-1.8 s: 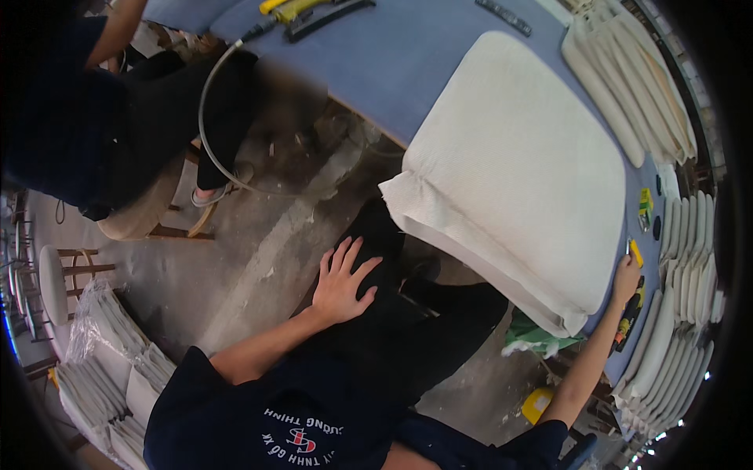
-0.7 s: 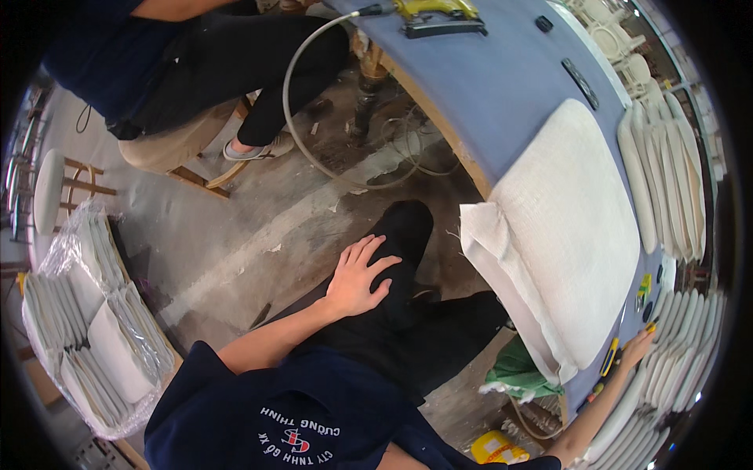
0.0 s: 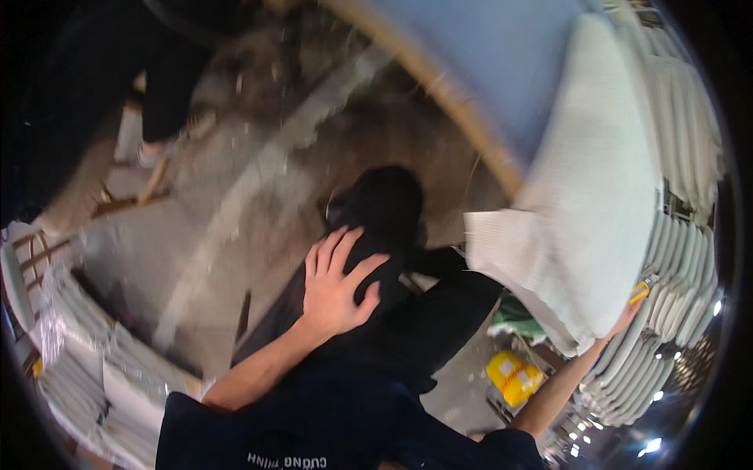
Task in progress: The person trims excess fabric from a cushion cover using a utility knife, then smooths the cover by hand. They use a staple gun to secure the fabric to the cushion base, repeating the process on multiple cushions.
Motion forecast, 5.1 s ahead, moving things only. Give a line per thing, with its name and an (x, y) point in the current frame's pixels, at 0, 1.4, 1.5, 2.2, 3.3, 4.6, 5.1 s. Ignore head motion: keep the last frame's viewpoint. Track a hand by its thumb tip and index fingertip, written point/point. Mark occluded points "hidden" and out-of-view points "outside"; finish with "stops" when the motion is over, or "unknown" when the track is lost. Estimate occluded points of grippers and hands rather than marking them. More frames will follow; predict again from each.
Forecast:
yellow utility knife: (640, 293) (593, 255) (593, 253) (566, 231) (580, 278) (600, 329) (587, 353)
white fabric strip: hidden hidden hidden hidden (565, 334) outside (419, 369)
left hand: (375, 289)/(388, 261) (565, 263)/(520, 262) (564, 264)/(520, 264) (548, 282)/(521, 286) (532, 340)/(500, 360) outside unknown
right hand: (629, 299)/(639, 293) (598, 341)/(641, 302) (597, 339)/(641, 300) (593, 318)/(622, 286) (593, 345)/(614, 325) (608, 367)/(617, 350) (593, 385)/(603, 370)

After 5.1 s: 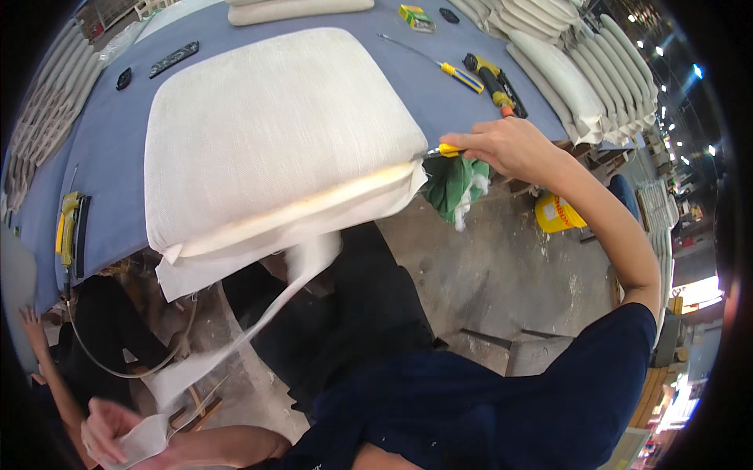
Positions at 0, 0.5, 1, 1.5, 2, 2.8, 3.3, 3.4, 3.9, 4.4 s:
yellow utility knife: (451, 149) (458, 93) (455, 81) stops
white fabric strip: (241, 338) (224, 385) (325, 339) (412, 264) (409, 267) (495, 309) (553, 218) (568, 208) hidden hidden
yellow scrap bucket: (560, 213) (560, 213) (560, 213) (560, 213) (560, 213) (560, 213) (560, 213) (560, 213) (562, 205) (520, 224)
left hand: (101, 462)/(118, 463) (198, 400)/(213, 384) (296, 356)/(283, 328) (393, 277)/(395, 264) (405, 271)/(420, 243) (553, 203)/(549, 206) (571, 95)/(571, 85) (572, 95)/(571, 84) (578, 94)/(570, 79) (578, 96)/(574, 84)
right hand: (464, 153)/(443, 139) (474, 109)/(465, 81) (387, 333)/(375, 330) (444, 267)/(444, 270) (420, 261)/(398, 254) (500, 302)/(508, 302) (556, 219)/(558, 223) (570, 207)/(574, 213) (557, 209)/(560, 211) (502, 227)/(507, 230)

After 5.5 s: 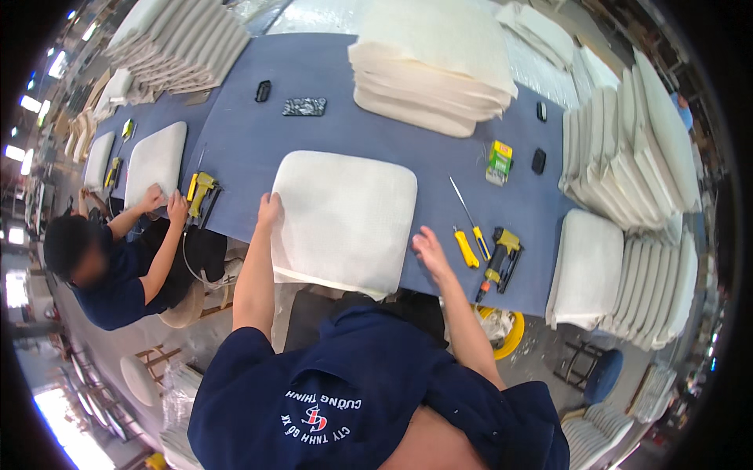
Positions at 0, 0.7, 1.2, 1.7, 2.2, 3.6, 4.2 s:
white fabric seat cushion: (342, 221) (367, 222) (368, 218) (396, 198) (386, 198) (597, 266) (597, 266)
left hand: (279, 194)/(271, 195) (294, 165)/(295, 147) (299, 170)/(292, 150) (355, 109)/(363, 100) (331, 132)/(341, 133) (507, 285)/(508, 275) (405, 340)/(406, 340)
right hand: (416, 239)/(417, 232) (408, 309)/(412, 290) (426, 305)/(426, 286) (418, 301)/(429, 265) (440, 298)/(450, 279) (535, 325)/(531, 326) (512, 346)/(503, 347)

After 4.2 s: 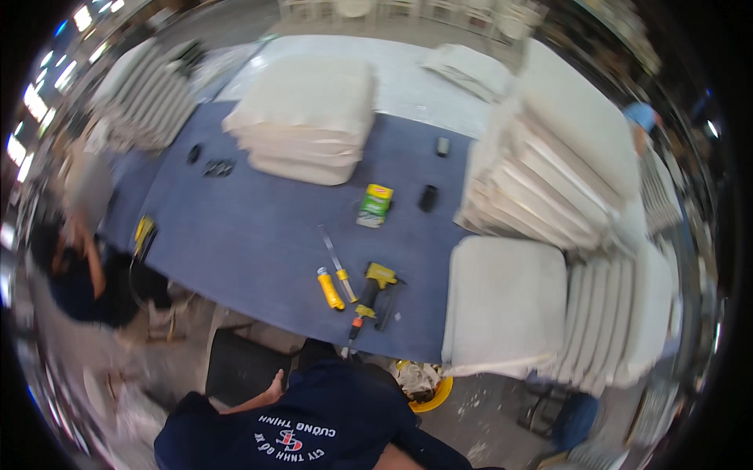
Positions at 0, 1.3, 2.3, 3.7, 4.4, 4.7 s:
white fabric seat cushion: (304, 94) (304, 94) (304, 94) (306, 95) (275, 138) (245, 227)
left hand: (283, 371)/(287, 372) (216, 199)/(217, 179) (226, 185)/(226, 167) (241, 121)/(249, 136) (211, 174)/(213, 189) (182, 262)/(184, 272)
right hand: (411, 394)/(403, 395) (350, 375)/(369, 378) (346, 336)/(346, 336) (369, 199)/(374, 201) (339, 197)/(334, 204) (298, 312)/(294, 318)

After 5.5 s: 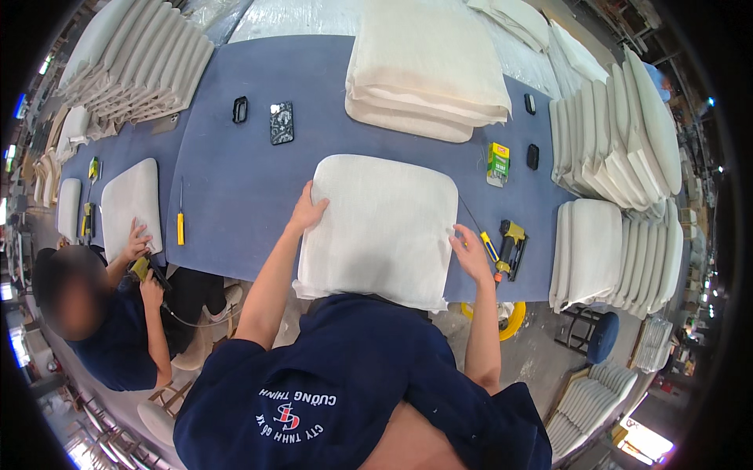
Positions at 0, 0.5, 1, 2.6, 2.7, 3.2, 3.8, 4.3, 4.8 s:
white fabric seat cushion: (379, 230) (378, 233) (376, 228) (384, 251) (387, 251) (411, 266) (399, 257) (402, 246) (419, 263)
left hand: (325, 199)/(309, 182) (331, 182)/(310, 168) (316, 182)/(296, 166) (348, 283)/(314, 210) (344, 286)/(300, 211) (461, 323)/(488, 277) (482, 333)/(509, 317) (500, 314)/(524, 299) (504, 284)/(527, 274)
right hand: (451, 239)/(456, 228) (452, 213)/(458, 202) (451, 195)/(463, 191) (467, 264)/(451, 258) (459, 262)/(443, 255) (452, 295)/(444, 290) (419, 295)/(414, 287) (439, 297)/(424, 294) (425, 303)/(418, 301)

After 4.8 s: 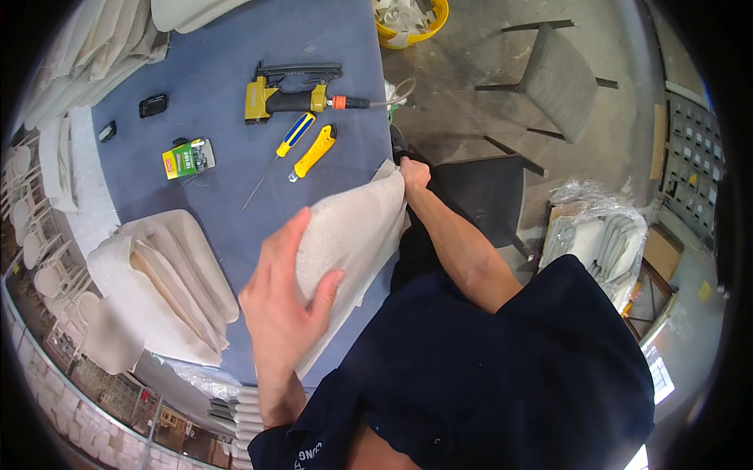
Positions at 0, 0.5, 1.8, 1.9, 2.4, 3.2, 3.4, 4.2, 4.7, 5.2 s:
white fabric seat cushion: (347, 247) (368, 255) (430, 395) (434, 384) (398, 320) (380, 331) (384, 324) (380, 297) (395, 339) (395, 272)
left hand: (334, 273)/(301, 215) (370, 282)/(318, 227) (462, 375)/(448, 368) (462, 379)/(439, 369) (418, 271)/(407, 267) (409, 266)/(402, 256) (411, 263)/(406, 252) (403, 251)/(396, 237) (434, 261)/(431, 246) (431, 236)/(430, 224)
right hand: (403, 159)/(403, 164) (392, 161)/(392, 175) (372, 450)/(344, 431) (437, 408)/(405, 418) (417, 364)/(407, 394) (407, 391)/(395, 398) (404, 393)/(396, 397) (423, 390)/(412, 394) (323, 372)/(303, 363) (386, 365)/(373, 366)

